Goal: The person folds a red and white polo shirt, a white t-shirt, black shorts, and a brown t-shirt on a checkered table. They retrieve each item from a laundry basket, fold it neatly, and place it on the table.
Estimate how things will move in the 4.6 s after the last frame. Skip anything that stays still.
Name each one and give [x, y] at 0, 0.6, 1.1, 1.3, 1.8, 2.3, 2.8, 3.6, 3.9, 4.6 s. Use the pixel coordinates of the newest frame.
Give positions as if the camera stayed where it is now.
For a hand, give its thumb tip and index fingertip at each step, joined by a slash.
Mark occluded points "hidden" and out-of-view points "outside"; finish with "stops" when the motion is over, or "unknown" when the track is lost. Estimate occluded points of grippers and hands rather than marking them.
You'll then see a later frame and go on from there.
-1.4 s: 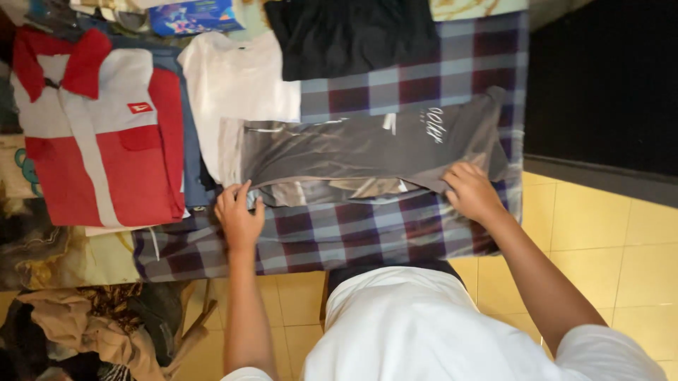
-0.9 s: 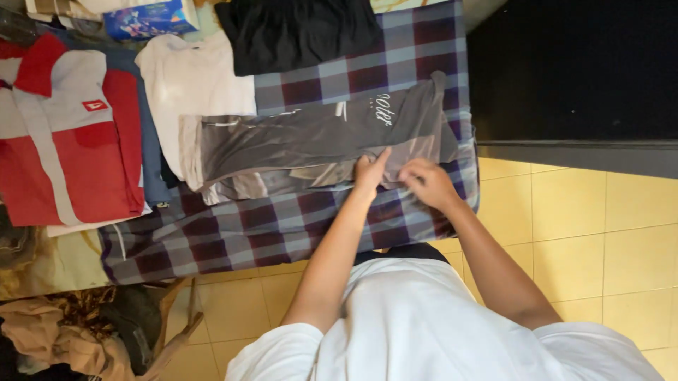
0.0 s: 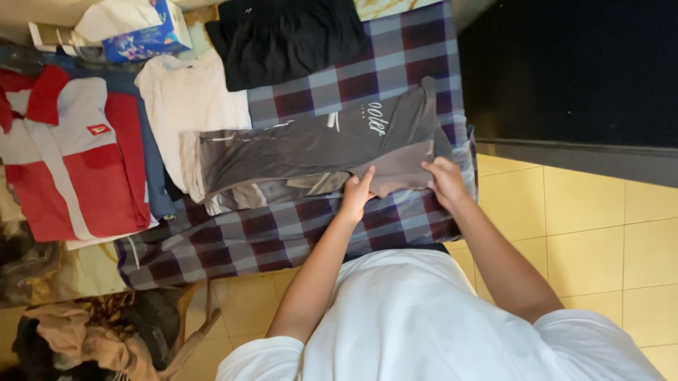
brown-gray printed t-shirt: [316, 152] [317, 152] [311, 153] [308, 150] [308, 152] [312, 158] [313, 156] [297, 147] [307, 139] [292, 141]
left hand: [372, 168]/[374, 172] [365, 136]/[358, 129] [367, 142]/[370, 137] [359, 151]/[358, 147] [357, 150]/[354, 142] [355, 138]/[337, 110] [359, 144]/[347, 131] [198, 165]/[174, 158] [190, 164]/[174, 169] [177, 168]/[173, 173]
right hand: [424, 163]/[434, 169] [410, 137]/[409, 118] [395, 134]/[388, 128] [407, 150]/[410, 144] [423, 146]/[424, 136] [405, 126]/[415, 95] [424, 144]/[429, 127] [371, 129]/[370, 102] [368, 137]/[377, 114] [367, 157]/[372, 141]

